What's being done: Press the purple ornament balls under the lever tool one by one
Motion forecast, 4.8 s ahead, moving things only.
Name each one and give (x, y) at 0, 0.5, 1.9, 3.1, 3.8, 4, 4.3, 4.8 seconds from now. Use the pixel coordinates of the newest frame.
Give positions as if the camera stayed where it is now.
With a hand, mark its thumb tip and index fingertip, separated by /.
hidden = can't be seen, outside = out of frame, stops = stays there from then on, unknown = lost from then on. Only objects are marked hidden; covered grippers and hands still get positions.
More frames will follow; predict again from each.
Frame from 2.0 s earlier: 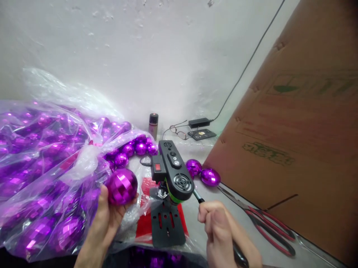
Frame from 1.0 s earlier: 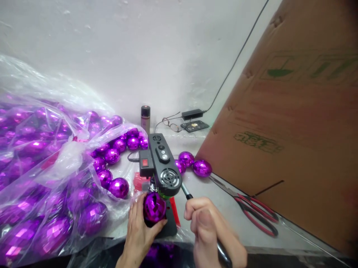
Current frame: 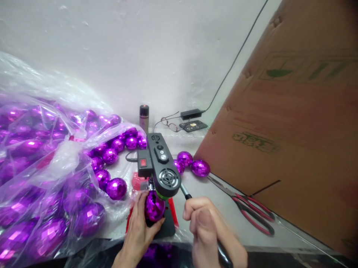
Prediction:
purple faceted ornament ball: (154, 206) (159, 208) (160, 209) (160, 208) (158, 249) hidden hidden hidden
purple faceted ornament ball: (116, 189) (116, 189) (116, 189) (116, 189) (116, 189) (116, 189) (121, 187) (109, 172)
metal press lever with black grip: (204, 223) (205, 223) (200, 223) (188, 227) (202, 224) stops
left hand: (157, 213)/(148, 192) (162, 215)/(148, 194) (161, 218)/(152, 193) (162, 216)/(151, 193) (150, 250)/(151, 233) (124, 207)/(132, 194) (122, 188)/(120, 177) (97, 167)/(104, 163)
right hand: (196, 205)/(186, 231) (199, 205)/(187, 234) (200, 217)/(186, 241) (198, 230)/(178, 244) (200, 203)/(189, 236) (199, 208)/(189, 239) stops

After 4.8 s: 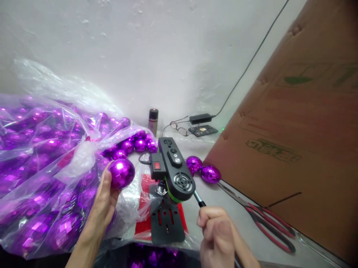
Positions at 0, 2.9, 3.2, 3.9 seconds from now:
purple faceted ornament ball: (121, 173) (167, 213) stops
left hand: (110, 167)/(115, 164) (171, 225)/(158, 200) (170, 224)/(158, 200) (169, 222)/(158, 199)

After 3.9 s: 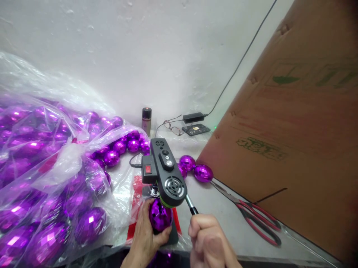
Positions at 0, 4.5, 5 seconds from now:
purple faceted ornament ball: (120, 147) hidden (135, 219)
metal press lever with black grip: (205, 237) (209, 236) (215, 232)
right hand: (208, 228)/(192, 254) (199, 217)/(195, 249) (203, 203)/(198, 238)

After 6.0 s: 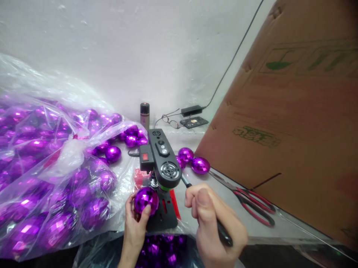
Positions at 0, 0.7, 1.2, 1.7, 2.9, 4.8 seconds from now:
purple faceted ornament ball: (146, 202) (160, 200) (161, 204) (163, 204) (164, 203) hidden
metal press lever with black grip: (205, 209) (207, 208) (205, 210) hidden (199, 216) hidden
left hand: (146, 199)/(137, 193) (165, 206)/(150, 187) (167, 212)/(154, 190) (167, 212)/(156, 190) (165, 211)/(156, 189) (120, 150)/(116, 145)

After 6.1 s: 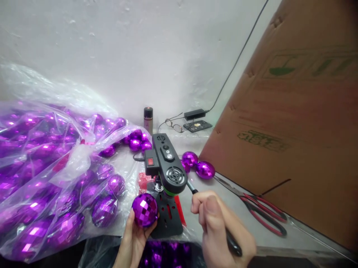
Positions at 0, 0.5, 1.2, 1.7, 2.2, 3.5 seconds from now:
purple faceted ornament ball: (145, 210) (161, 204) (167, 209) (165, 205) stops
metal press lever with black grip: (212, 217) (213, 216) (215, 218) (214, 218) hidden (208, 223)
left hand: (132, 205)/(145, 202) (163, 213)/(150, 193) (165, 219)/(156, 195) (166, 216)/(156, 193) (166, 218)/(157, 194) (170, 216)/(159, 194)

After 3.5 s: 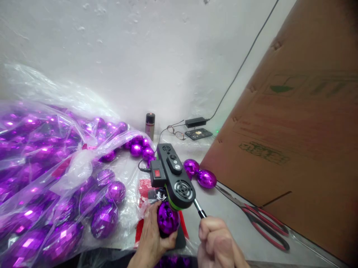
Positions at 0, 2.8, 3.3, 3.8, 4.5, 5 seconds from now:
purple faceted ornament ball: (136, 150) (117, 208) (152, 218) (165, 222) stops
left hand: (170, 227)/(159, 203) (106, 196)/(114, 189) (155, 220)/(140, 204) (167, 226)/(157, 205) stops
right hand: (215, 228)/(202, 257) (210, 219)/(201, 242) (210, 226)/(206, 257) (211, 228)/(204, 255) (214, 230)/(205, 258) (214, 231)/(204, 263)

